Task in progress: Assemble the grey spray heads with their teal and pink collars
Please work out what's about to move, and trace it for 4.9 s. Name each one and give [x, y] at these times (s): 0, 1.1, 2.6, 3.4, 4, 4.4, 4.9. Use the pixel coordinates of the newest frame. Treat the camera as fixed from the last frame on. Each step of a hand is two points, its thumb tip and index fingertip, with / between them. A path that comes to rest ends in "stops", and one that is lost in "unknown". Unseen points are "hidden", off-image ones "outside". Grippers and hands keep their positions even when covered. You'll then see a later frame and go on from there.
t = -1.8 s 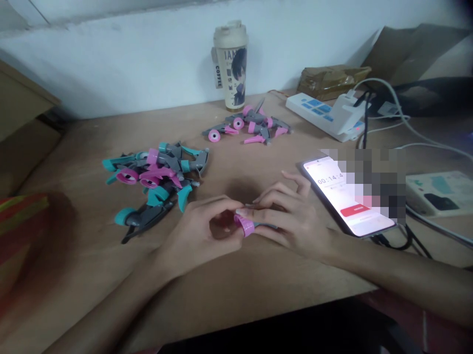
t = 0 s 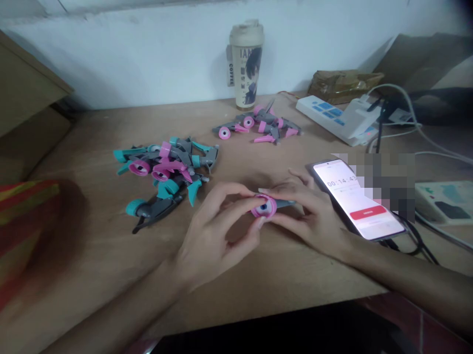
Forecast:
grey spray head with pink collar: [271, 206] [270, 204] [246, 208] [250, 207] [246, 206] [248, 210] [251, 213]
left hand: [255, 219]/[271, 205] [260, 217]/[251, 199] [261, 220]/[255, 204] [266, 213]/[267, 191] [258, 213]/[261, 196] [263, 221]/[266, 200] [268, 227]/[270, 203]
right hand: [266, 218]/[260, 200] [263, 218]/[260, 199] [262, 215]/[255, 197] [265, 209]/[260, 187] [261, 213]/[261, 191] [264, 217]/[262, 194] [267, 218]/[263, 202]

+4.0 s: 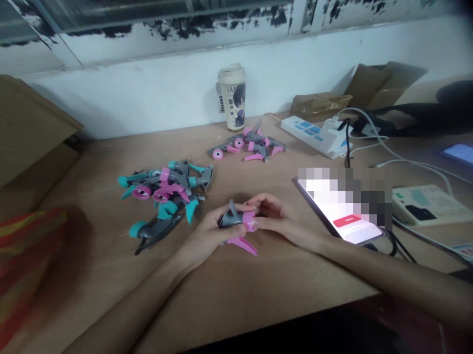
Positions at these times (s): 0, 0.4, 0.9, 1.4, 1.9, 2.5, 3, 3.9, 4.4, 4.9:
grey spray head with pink collar: [238, 222] [240, 226] [243, 229] [239, 224] [240, 225] [245, 230] [248, 231] [247, 234] stops
left hand: [248, 229]/[252, 212] [254, 236]/[256, 215] [259, 240]/[261, 218] [239, 217]/[247, 213] [246, 219]/[248, 216] [254, 225]/[254, 226] [256, 231]/[254, 229] [255, 234]/[254, 230] [255, 234]/[255, 230] [258, 237]/[256, 230]
right hand: [252, 228]/[251, 208] [254, 232]/[251, 211] [257, 233]/[252, 218] [258, 228]/[260, 210] [263, 218]/[247, 210] [263, 217]/[250, 217] [265, 215]/[254, 218] [262, 216]/[258, 219] [265, 223]/[258, 222] [268, 228]/[263, 223]

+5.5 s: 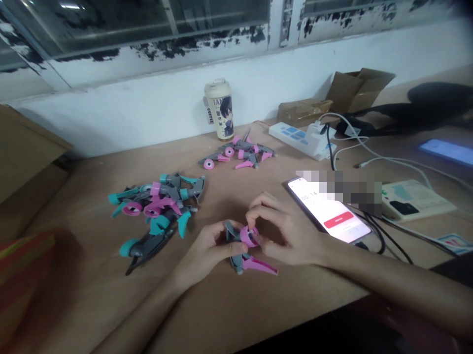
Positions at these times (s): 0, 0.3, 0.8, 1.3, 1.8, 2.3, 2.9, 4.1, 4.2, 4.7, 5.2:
grey spray head with pink collar: [241, 247] [240, 247] [238, 248] [237, 248] [235, 247] [236, 249] [230, 225] [242, 243] [245, 243] [244, 247] [247, 249]
left hand: [249, 247]/[248, 238] [248, 246]/[247, 238] [248, 246]/[245, 238] [248, 246]/[248, 237] [246, 245]/[244, 238] [245, 246]/[242, 240] [233, 231]/[231, 209] [246, 252]/[244, 238] [245, 252]/[244, 240] [247, 252]/[245, 245] [253, 260]/[246, 244]
right hand: [258, 240]/[254, 234] [253, 237]/[253, 234] [250, 234]/[252, 234] [260, 242]/[249, 240] [257, 239]/[246, 236] [252, 238]/[251, 239] [272, 220]/[269, 218] [250, 267]/[245, 256] [249, 268]/[250, 260] [241, 270]/[245, 257] [252, 267]/[246, 254]

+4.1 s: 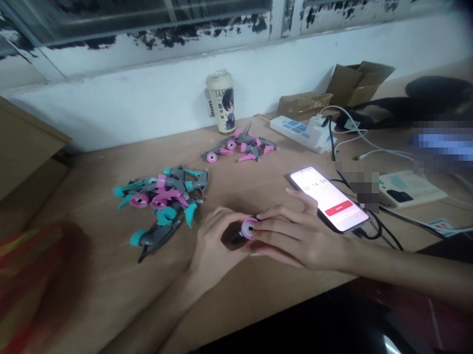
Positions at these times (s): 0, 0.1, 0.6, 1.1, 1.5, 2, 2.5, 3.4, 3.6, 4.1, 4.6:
grey spray head with pink collar: [247, 231] [250, 232] [249, 235] [252, 236] [244, 220] [145, 179] [134, 208] [125, 228] stops
grey spray head with pink collar: [217, 153] [217, 153] [217, 153] [217, 153] [217, 153] [217, 153] [214, 158] [248, 203] [254, 217] [249, 229] [251, 231]
left hand: [254, 237]/[252, 225] [252, 237]/[252, 226] [254, 237]/[253, 231] [260, 244]/[254, 229] [244, 228]/[244, 216] [148, 176]/[138, 173] [139, 206]/[129, 196] [226, 217]/[228, 212] [244, 220]/[242, 217] [242, 234]/[234, 229] [243, 231]/[240, 232]
right hand: [260, 249]/[254, 240] [259, 250]/[258, 243] [251, 252]/[253, 242] [260, 250]/[254, 238] [258, 240]/[248, 229] [262, 210]/[256, 195] [215, 164]/[207, 153] [247, 207]/[235, 194] [251, 226]/[241, 215] [240, 237]/[240, 230] [237, 242]/[248, 230]

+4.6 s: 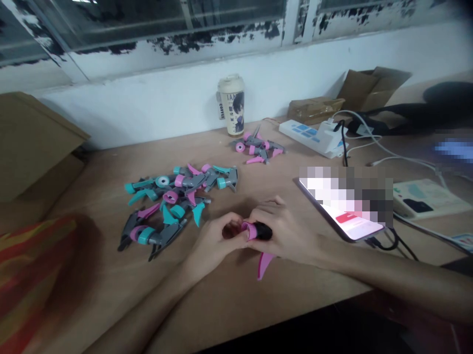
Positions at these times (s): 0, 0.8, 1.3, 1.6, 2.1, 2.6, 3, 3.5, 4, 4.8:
grey spray head with pink collar: [258, 233] [260, 245] [260, 237] [261, 233] [264, 226] [259, 222] [260, 223] [260, 222] [261, 223] [263, 230]
left hand: [251, 233]/[247, 233] [245, 250]/[247, 243] [250, 237]/[250, 227] [246, 231]/[249, 233] [228, 218]/[230, 222] [240, 221]/[238, 230] [243, 223]/[237, 219] [243, 225]/[242, 220] [244, 230]/[244, 228] [247, 235]/[248, 234]
right hand: [244, 243]/[255, 232] [241, 268]/[250, 246] [246, 244]/[249, 232] [251, 235]/[252, 229] [249, 231]/[258, 223] [248, 240]/[246, 217] [248, 243]/[243, 220] [248, 242]/[244, 219] [249, 241]/[246, 220] [250, 250]/[251, 227]

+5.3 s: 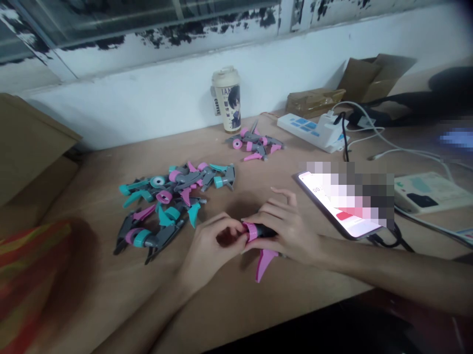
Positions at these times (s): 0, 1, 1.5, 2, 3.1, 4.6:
grey spray head with pink collar: [259, 233] [253, 234] [221, 205] [153, 206] [149, 208] [149, 208]
grey spray head with pink collar: [257, 149] [257, 149] [257, 149] [257, 149] [267, 196] [256, 232]
left hand: [243, 236]/[243, 238] [238, 227]/[236, 229] [209, 205]/[207, 197] [173, 170]/[161, 165] [262, 182]/[262, 190] [249, 234]/[247, 222]
right hand: [247, 247]/[249, 226] [244, 246]/[240, 221] [245, 235]/[249, 193] [243, 228]/[249, 208] [274, 196]/[275, 195] [247, 241]/[240, 228]

